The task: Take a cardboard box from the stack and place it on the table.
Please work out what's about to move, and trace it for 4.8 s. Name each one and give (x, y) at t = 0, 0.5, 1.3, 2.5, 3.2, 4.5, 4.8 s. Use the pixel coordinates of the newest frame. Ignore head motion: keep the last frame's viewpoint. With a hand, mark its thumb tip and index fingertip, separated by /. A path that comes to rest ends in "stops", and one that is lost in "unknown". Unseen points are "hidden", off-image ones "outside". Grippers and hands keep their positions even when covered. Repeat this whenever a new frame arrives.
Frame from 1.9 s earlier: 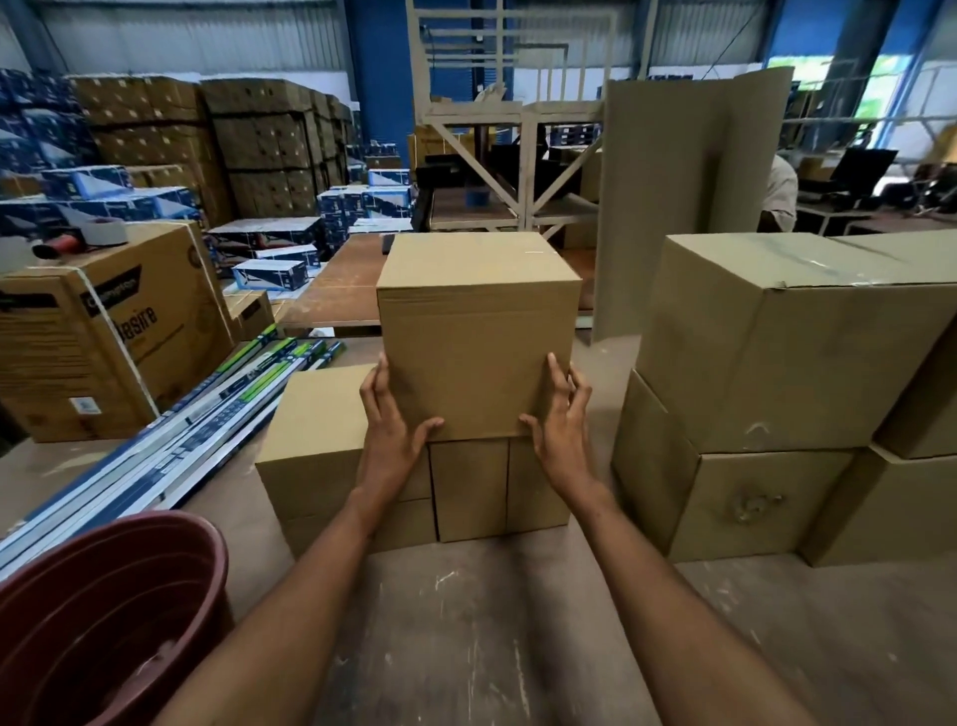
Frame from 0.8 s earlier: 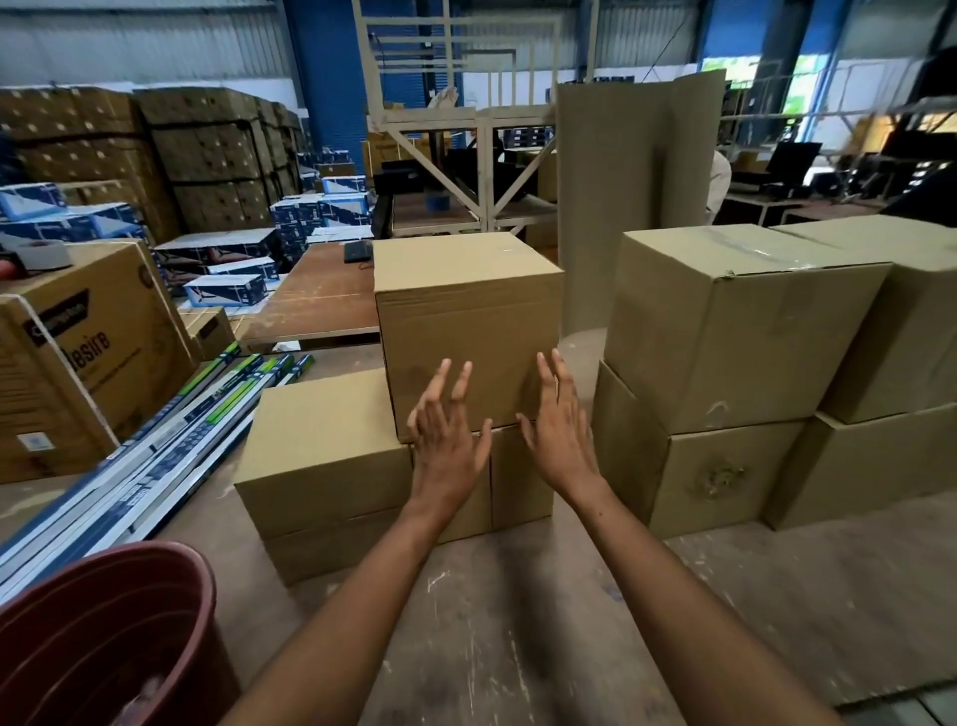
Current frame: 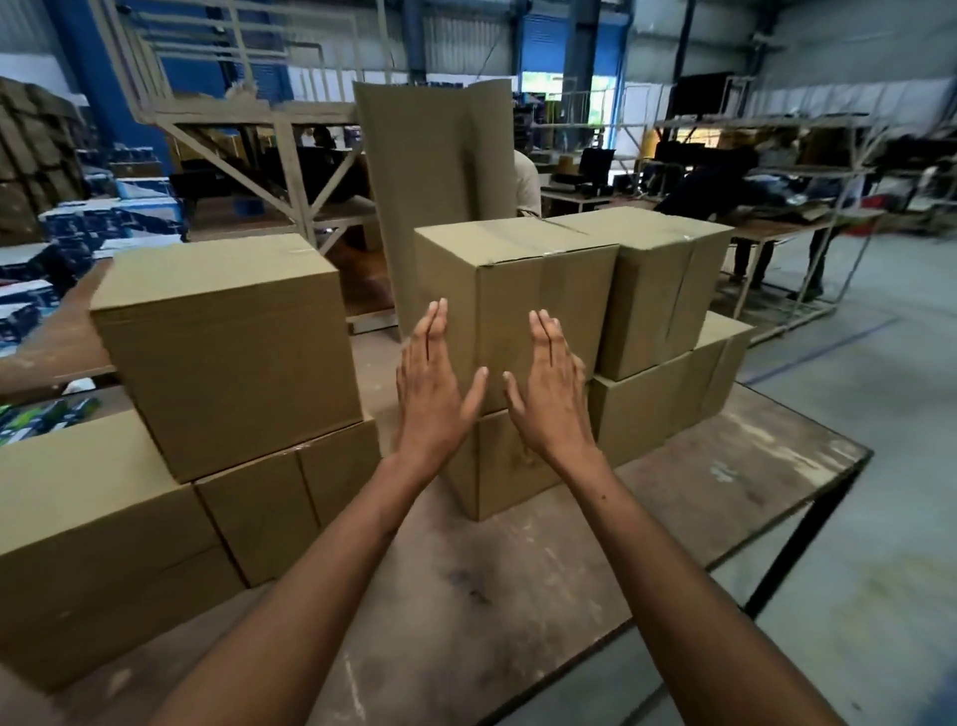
taped cardboard box: (513, 311) (513, 311) (516, 311) (425, 503) (320, 647) stops
left hand: (483, 363)/(437, 300) (532, 348)/(487, 301) (479, 348)/(450, 321) (314, 715)/(253, 666) outside (255, 655)/(212, 612) (257, 647)/(202, 614)
right hand: (511, 368)/(543, 310) (570, 349)/(592, 295) (568, 345)/(595, 302) (524, 617)/(583, 544) (432, 710)/(458, 641) (318, 687)/(311, 609) (355, 609)/(360, 558)

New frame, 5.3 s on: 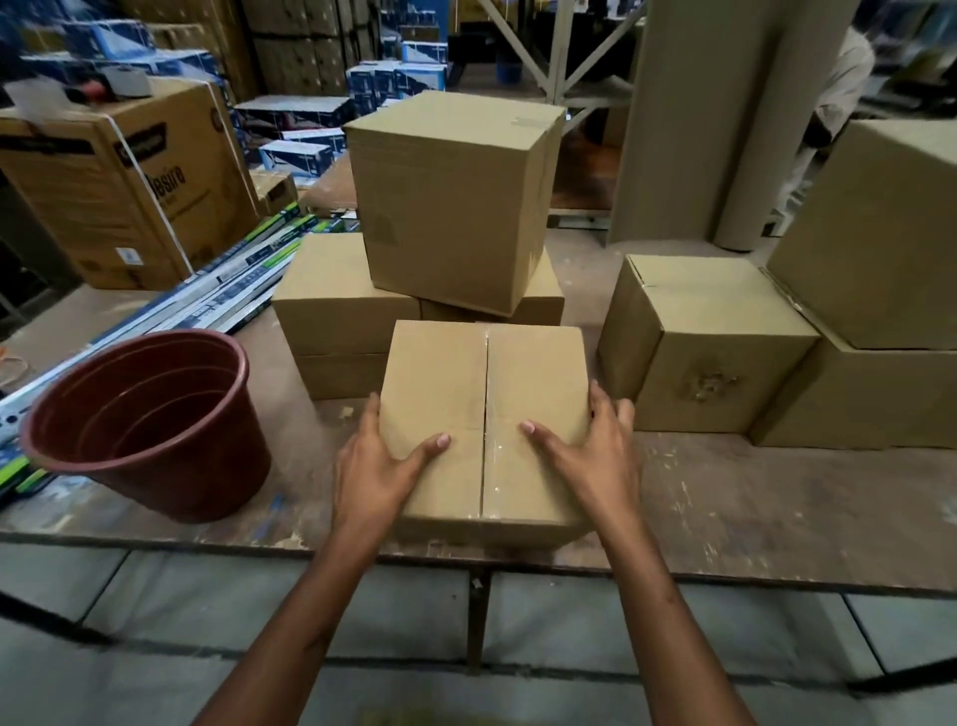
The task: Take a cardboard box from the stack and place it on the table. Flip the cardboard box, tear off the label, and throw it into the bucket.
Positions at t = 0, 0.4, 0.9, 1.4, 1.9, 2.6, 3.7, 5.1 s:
left hand: (447, 429)/(371, 388) (447, 502)/(371, 448) (439, 523)/(371, 473) (427, 411)/(413, 382) (443, 405)/(418, 372) (428, 453)/(372, 390) (416, 513)/(364, 463) (425, 370)/(416, 357)
right hand: (524, 416)/(592, 377) (508, 462)/(592, 429) (502, 516)/(577, 481) (528, 431)/(532, 406) (504, 408)/(520, 378) (515, 429)/(617, 388) (529, 514)/(591, 478) (446, 353)/(458, 347)

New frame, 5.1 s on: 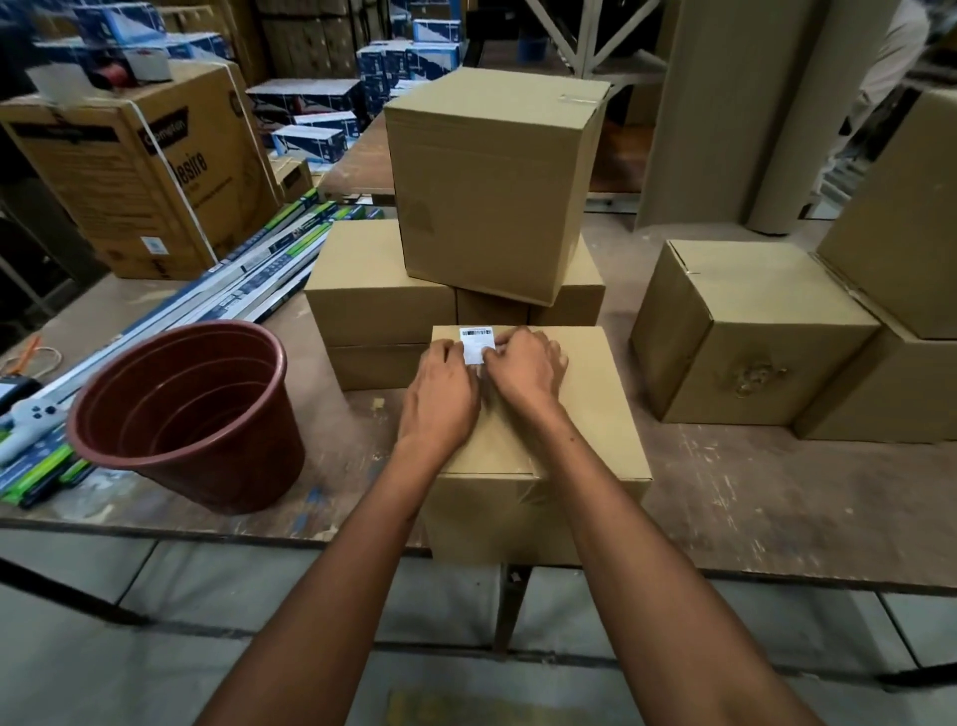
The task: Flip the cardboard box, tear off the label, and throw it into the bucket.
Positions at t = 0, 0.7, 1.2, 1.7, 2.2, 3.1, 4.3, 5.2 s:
white barcode label: (477, 344) (473, 339) (471, 338) (475, 311) (461, 278) (398, 362) (203, 379) (184, 434)
left hand: (468, 363)/(457, 348) (454, 374)/(438, 336) (460, 360)/(443, 338) (475, 362)/(447, 334) (462, 350)/(451, 341) (398, 365)/(393, 358) (206, 395)/(188, 378) (220, 375)/(225, 347)
right hand: (489, 345)/(499, 338) (461, 350)/(508, 345) (494, 319)/(494, 344) (492, 289)/(489, 312) (478, 272)/(478, 292) (424, 368)/(434, 366) (241, 375)/(236, 373) (238, 375)/(236, 360)

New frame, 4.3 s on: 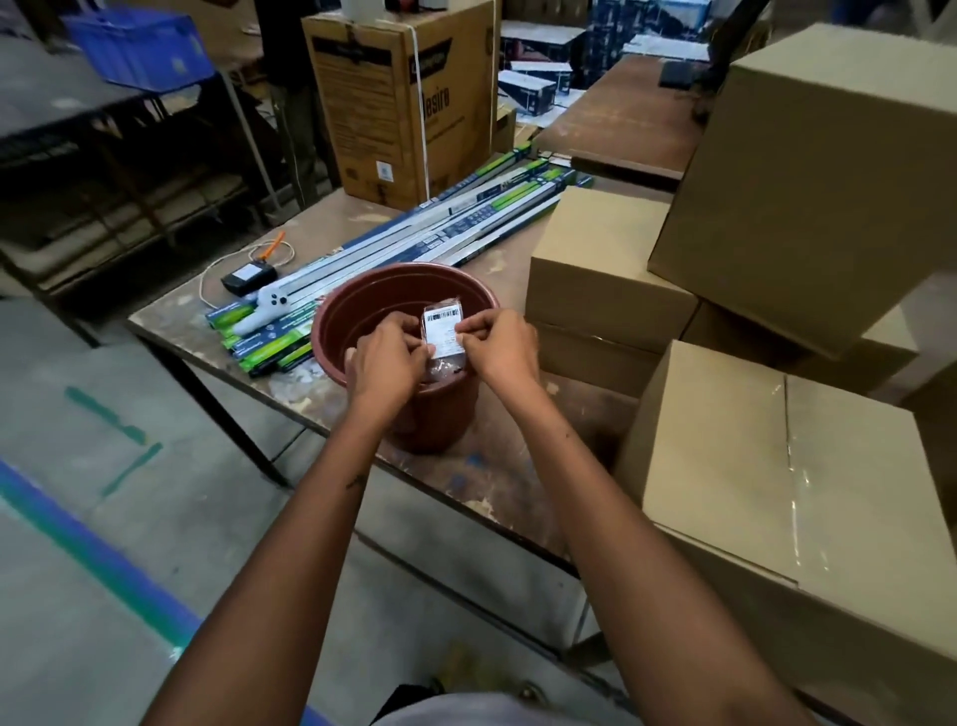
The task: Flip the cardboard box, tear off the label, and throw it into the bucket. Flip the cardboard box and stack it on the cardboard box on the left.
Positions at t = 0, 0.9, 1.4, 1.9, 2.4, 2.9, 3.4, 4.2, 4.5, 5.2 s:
taped cardboard box: (785, 516) (785, 516) (785, 516) (768, 529) (765, 522) (764, 520) (760, 523) (735, 489) (729, 484) (755, 491)
white barcode label: (443, 331) (415, 380) (415, 380) hidden hidden hidden hidden hidden hidden hidden
left hand: (428, 341)/(416, 319) (446, 326)/(456, 299) (568, 366)/(576, 346) (720, 460)/(710, 419) (712, 438)/(701, 394) (710, 435)/(704, 394) (732, 445)/(711, 396) (686, 565)/(613, 434) (675, 546)/(601, 459) (728, 472)/(673, 401)
right hand: (463, 332)/(459, 328) (461, 331)/(462, 315) (588, 351)/(597, 333) (770, 482)/(767, 461) (730, 410)/(735, 374) (732, 389)/(744, 360) (869, 495)/(902, 464) (804, 560)/(934, 564) (771, 599)/(870, 622) (879, 561)/outside

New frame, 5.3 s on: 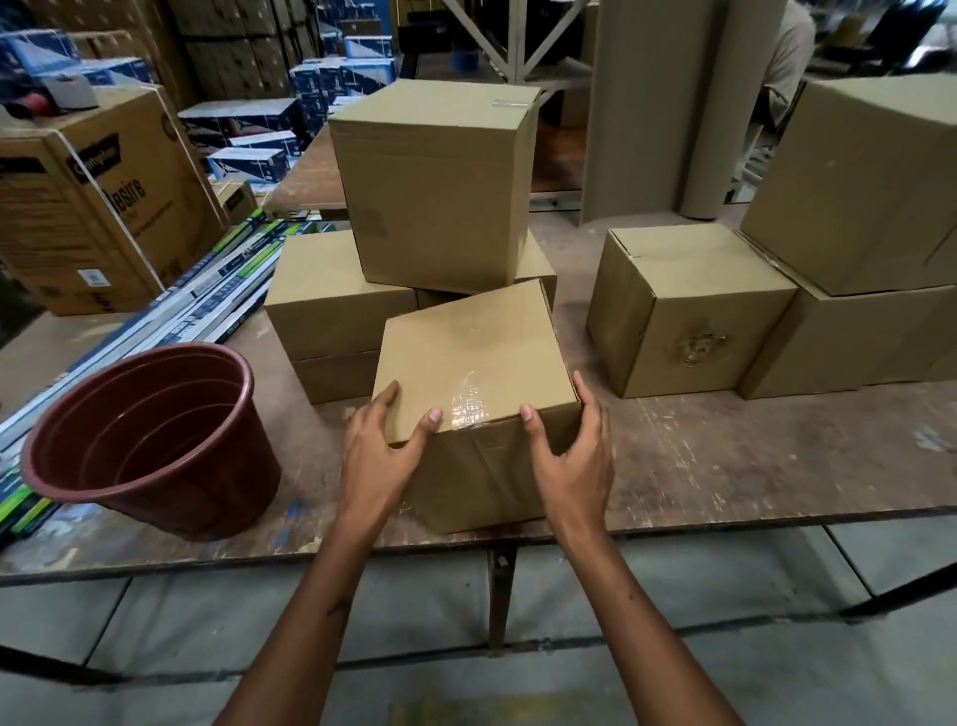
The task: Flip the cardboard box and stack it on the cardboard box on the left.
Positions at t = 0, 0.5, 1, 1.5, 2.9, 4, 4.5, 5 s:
taped cardboard box: (477, 407) (485, 405) (479, 407) (458, 420) (275, 293) (267, 208) (316, 212) (322, 202)
left hand: (434, 405)/(395, 377) (402, 409)/(402, 374) (419, 420)/(415, 384) (388, 455)/(382, 425) (174, 323)/(73, 224) (162, 180)/(115, 119) (237, 173)/(185, 123) (250, 161)/(203, 115)
right hand: (531, 400)/(580, 370) (425, 413)/(466, 354) (495, 412)/(496, 385) (519, 422)/(520, 397) (307, 299)/(386, 197) (256, 178)/(308, 122) (323, 176)/(355, 122) (362, 181)/(358, 106)

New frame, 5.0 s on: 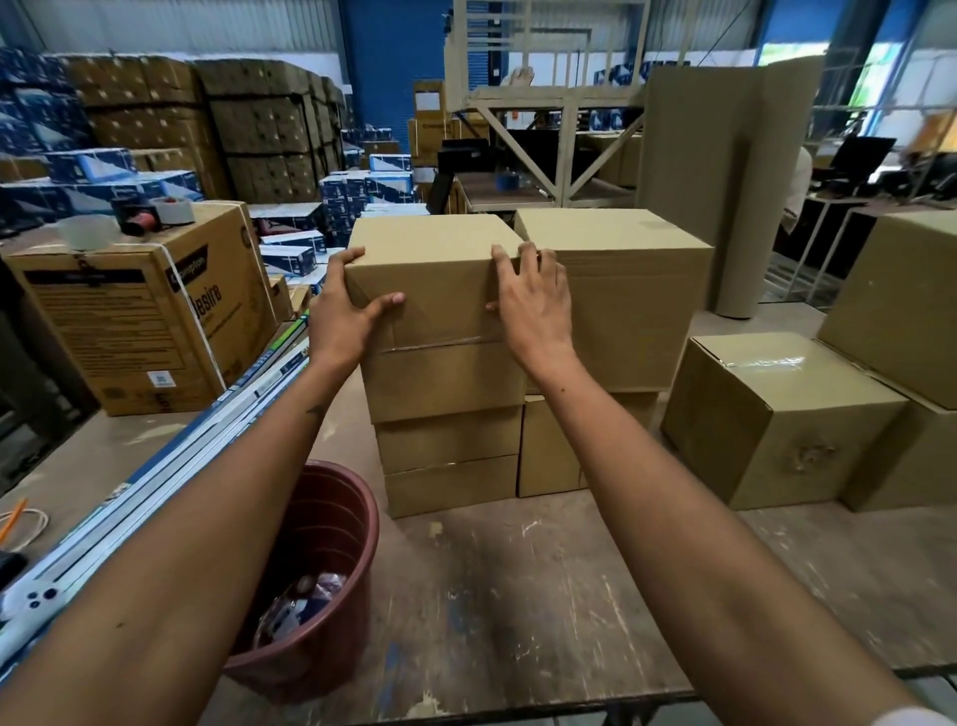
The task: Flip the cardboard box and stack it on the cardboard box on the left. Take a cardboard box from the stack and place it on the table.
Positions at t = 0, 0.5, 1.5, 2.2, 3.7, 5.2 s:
cardboard box with torn patch: (778, 419) (778, 419) (778, 419) (770, 418) (755, 506) (639, 552)
left hand: (404, 288)/(363, 247) (406, 304)/(340, 241) (745, 402)/(718, 354) (808, 427)/(787, 389) (768, 537)/(768, 493) (674, 618)/(635, 550)
right hand: (500, 304)/(508, 240) (497, 306)/(510, 233) (751, 392)/(770, 354) (879, 411)/(888, 399) (902, 485)/(919, 478) (753, 618)/(763, 553)

